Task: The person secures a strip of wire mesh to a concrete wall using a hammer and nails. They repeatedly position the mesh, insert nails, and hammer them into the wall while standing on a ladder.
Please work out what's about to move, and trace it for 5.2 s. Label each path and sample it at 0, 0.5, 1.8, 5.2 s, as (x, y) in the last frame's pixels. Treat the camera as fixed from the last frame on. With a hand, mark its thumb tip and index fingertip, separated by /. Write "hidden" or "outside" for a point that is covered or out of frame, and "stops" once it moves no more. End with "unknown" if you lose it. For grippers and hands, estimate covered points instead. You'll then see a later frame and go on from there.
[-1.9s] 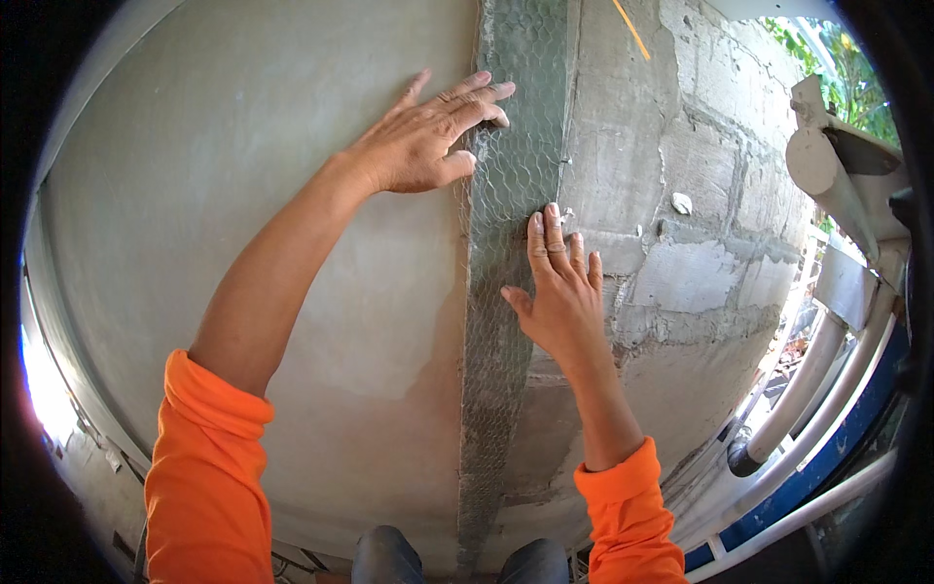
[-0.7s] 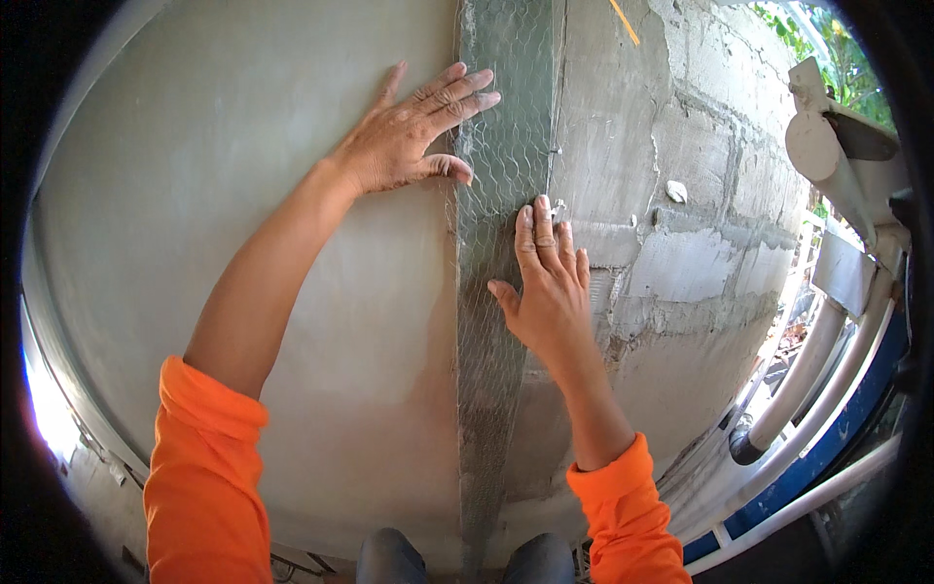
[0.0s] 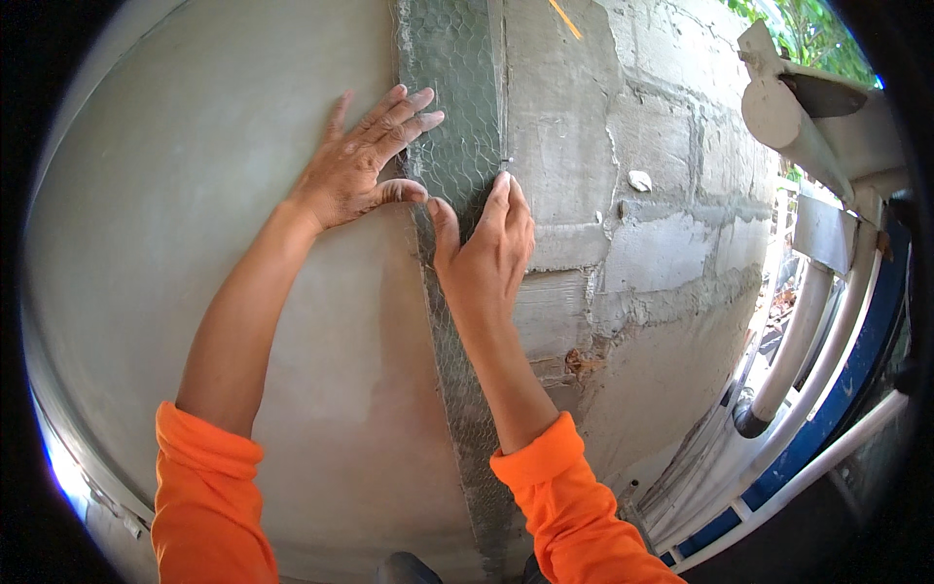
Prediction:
right hand: (443, 204)/(507, 175) (418, 216)/(512, 174) (423, 212)/(514, 173) outside

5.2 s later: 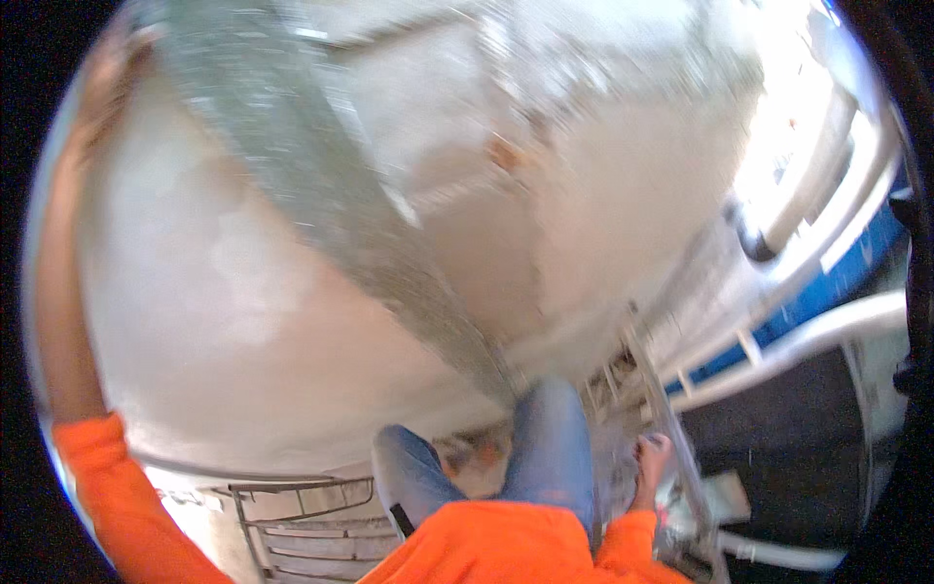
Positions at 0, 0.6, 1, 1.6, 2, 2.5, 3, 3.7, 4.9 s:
small metal nail: hidden (194, 41) (172, 32) (177, 26) (171, 25) (187, 19) (188, 16) (179, 31) (170, 32)
right hand: (641, 437)/(649, 434) (199, 27)/(210, 11) (180, 18)/(193, 5) (188, 22)/(188, 16) (182, 16)/(182, 9) outside (197, 6)/outside (196, 28)/(182, 21) (192, 42)/(168, 37)

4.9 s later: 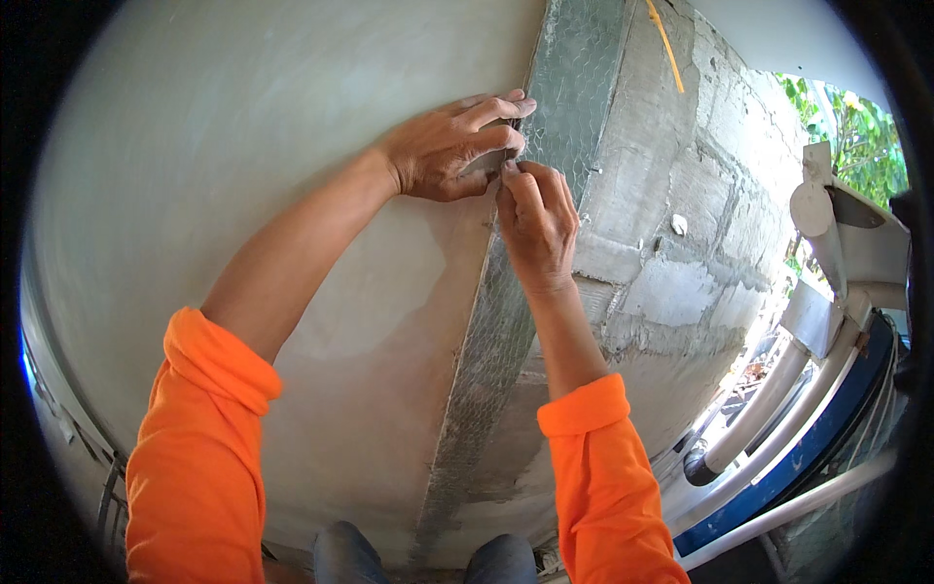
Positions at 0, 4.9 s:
right hand: (506, 186)/(508, 170) outside

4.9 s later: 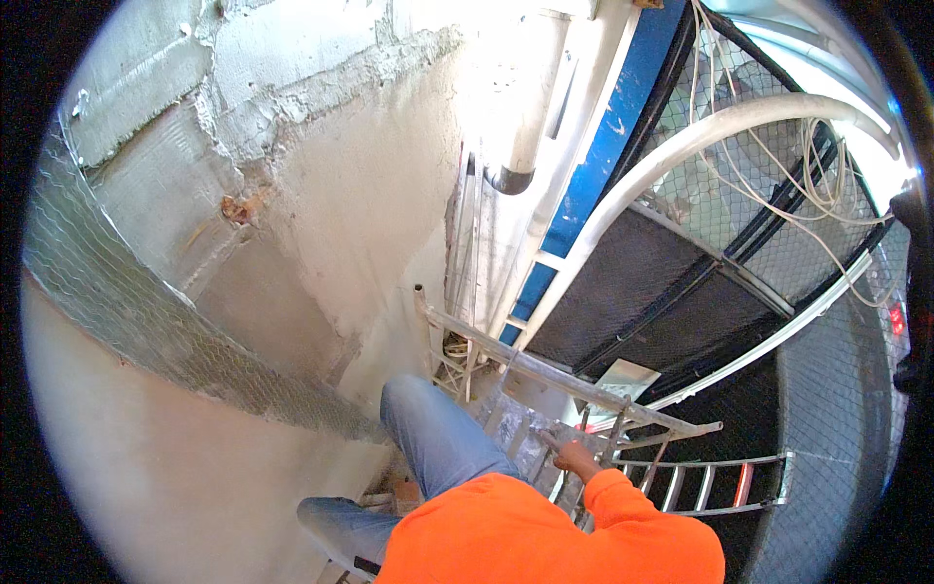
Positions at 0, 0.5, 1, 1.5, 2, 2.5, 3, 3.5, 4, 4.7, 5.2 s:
wooden-handled hammer: (555, 442) (451, 341) (117, 205) hidden hidden hidden hidden (66, 144) hidden hidden hidden
right hand: (558, 460)/(554, 446) (455, 388)/(461, 380) (170, 328)/(187, 274) (73, 271)/(80, 229) (72, 262)/(86, 223) (83, 262)/(99, 226) (80, 257)/(100, 234) (92, 241)/(119, 219) (84, 250)/(106, 221) (76, 234)/(98, 199) (79, 249)/(102, 218)

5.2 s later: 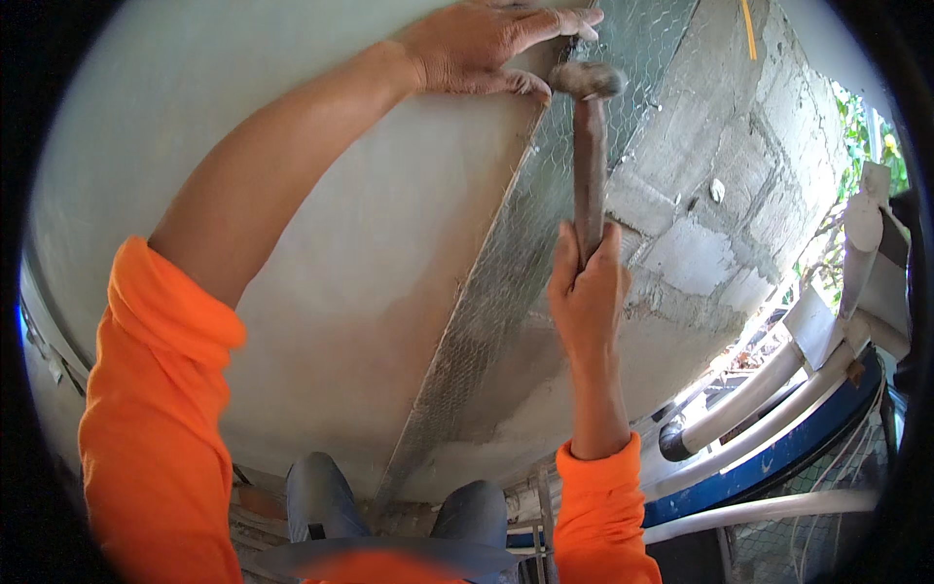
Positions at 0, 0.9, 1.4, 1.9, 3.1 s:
wooden-handled hammer: (588, 156) (698, 235) (611, 147) (666, 216) (700, 181)
right hand: (569, 236)/(591, 246) (584, 228)/(598, 235) (574, 222)/(594, 233) (577, 233)/(591, 242) (596, 212)/(613, 217)

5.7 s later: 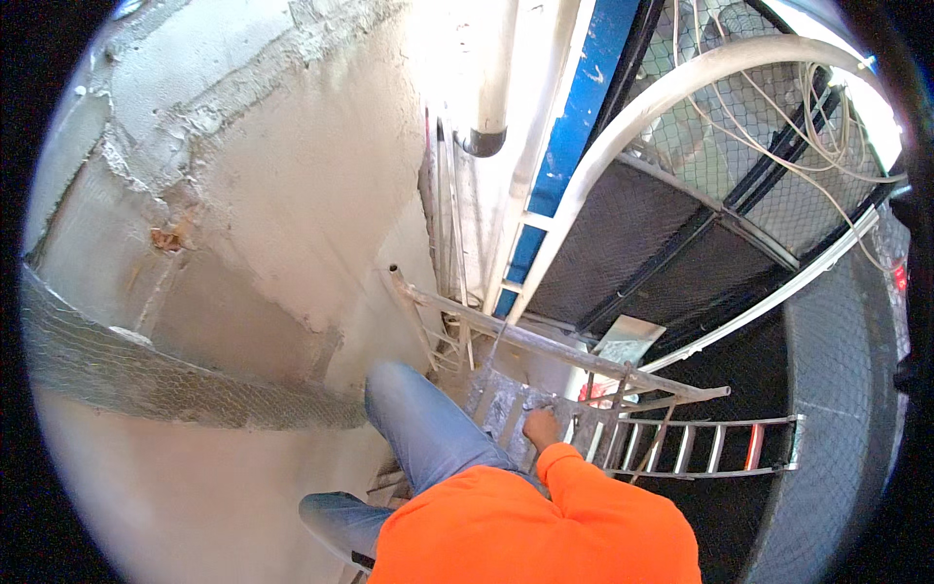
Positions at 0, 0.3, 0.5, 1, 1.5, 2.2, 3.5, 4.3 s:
right hand: (530, 424)/(535, 422) (389, 295)/(402, 293) (92, 187)/(99, 161) unknown

